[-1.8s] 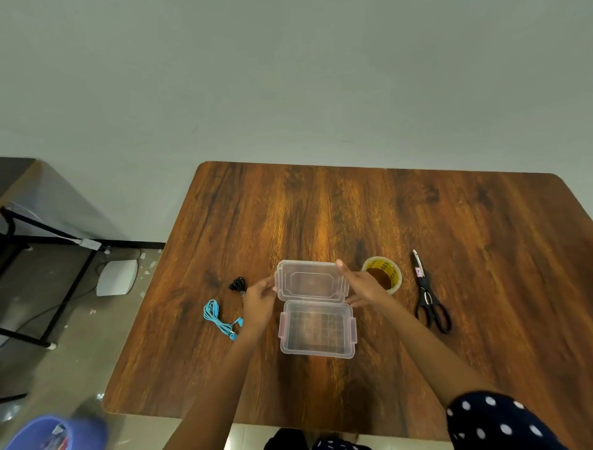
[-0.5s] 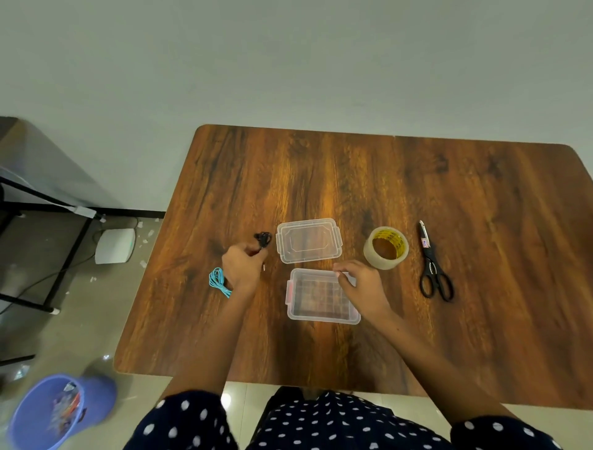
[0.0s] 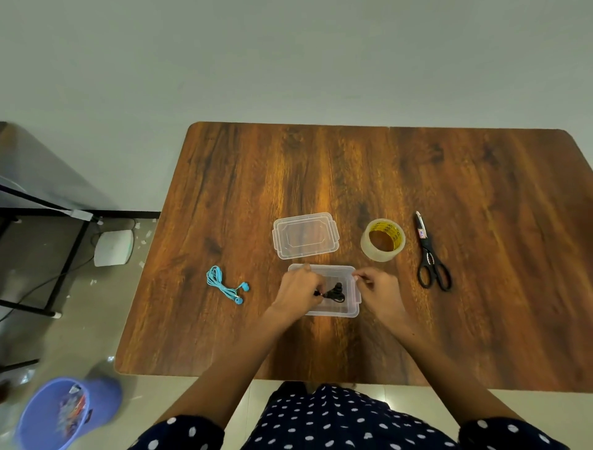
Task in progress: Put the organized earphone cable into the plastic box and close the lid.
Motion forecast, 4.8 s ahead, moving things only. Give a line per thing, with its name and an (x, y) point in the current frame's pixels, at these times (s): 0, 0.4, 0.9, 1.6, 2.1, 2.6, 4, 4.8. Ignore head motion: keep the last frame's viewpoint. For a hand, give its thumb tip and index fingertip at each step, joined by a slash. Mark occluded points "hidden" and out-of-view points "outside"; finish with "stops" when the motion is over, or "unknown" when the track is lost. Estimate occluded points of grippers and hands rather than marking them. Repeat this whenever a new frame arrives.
clear plastic lid: (306, 236) (306, 236) (306, 236) (306, 236) (306, 236) (306, 236) (327, 282) (322, 288)
black coiled earphones: (333, 293) (327, 302) (320, 299) stops
blue coiled earphones: (225, 285) (225, 285) (238, 293) (261, 267) (329, 283) (317, 285) stops
left hand: (325, 290)/(324, 282) (318, 301)/(319, 294) (237, 281)/(243, 276) (254, 279)/(257, 265) (325, 280)/(329, 267) (274, 254)/(278, 248) (298, 257)/(297, 249) (295, 291)/(285, 279)
right hand: (357, 279)/(351, 274) (350, 281)/(346, 276) (347, 283)/(344, 277) (348, 284)/(344, 279) (356, 286)/(351, 279) (348, 265)/(343, 260) (365, 260)/(366, 268) (350, 284)/(354, 272)

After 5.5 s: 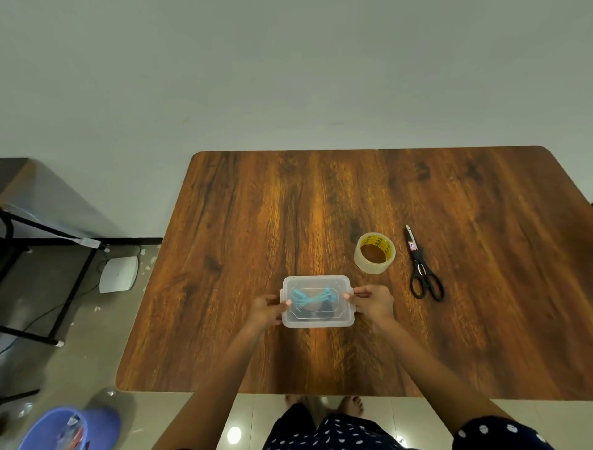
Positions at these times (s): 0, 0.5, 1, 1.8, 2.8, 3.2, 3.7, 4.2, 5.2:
clear plastic lid: (317, 300) (317, 300) (318, 300) (318, 299) (316, 244) stops
clear plastic box with red latches: (318, 304) (318, 304) (318, 305) (318, 303) (316, 246) stops
black coiled earphones: (318, 308) (318, 308) (318, 308) (317, 309) (320, 246) stops
blue coiled earphones: (313, 298) (313, 298) (313, 298) (315, 297) (308, 245) stops
roll of clear tape: (374, 252) (374, 252) (374, 252) (374, 252) (375, 252) (364, 247) (357, 248) stops
black-handled scissors: (419, 265) (419, 265) (419, 265) (419, 265) (419, 265) (419, 265) (419, 265) (419, 259) (389, 255)
left hand: (290, 303)/(279, 300) (286, 300)/(284, 300) (289, 301)/(284, 301) (289, 312)/(290, 291) (330, 259)/(314, 243) (328, 257)/(311, 242) (327, 258)/(311, 241) (323, 265)/(317, 244) (322, 263)/(311, 244)
right hand: (345, 294)/(353, 292) (347, 294)/(353, 294) (347, 297)/(355, 294) (340, 328)/(340, 309) (385, 274)/(377, 260) (375, 265)/(364, 256) (366, 265)/(357, 253) (403, 280)/(409, 267) (375, 277)/(387, 259)

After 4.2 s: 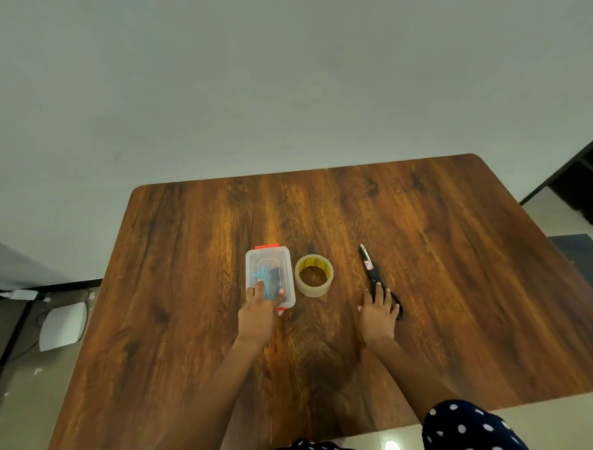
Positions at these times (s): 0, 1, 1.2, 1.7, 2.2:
black-handled scissors: (375, 279) (346, 279) stops
right hand: (362, 303)/(367, 288) (334, 304)/(345, 283) (334, 304)/(345, 283) (332, 305)/(344, 285) (336, 299)/(346, 283)

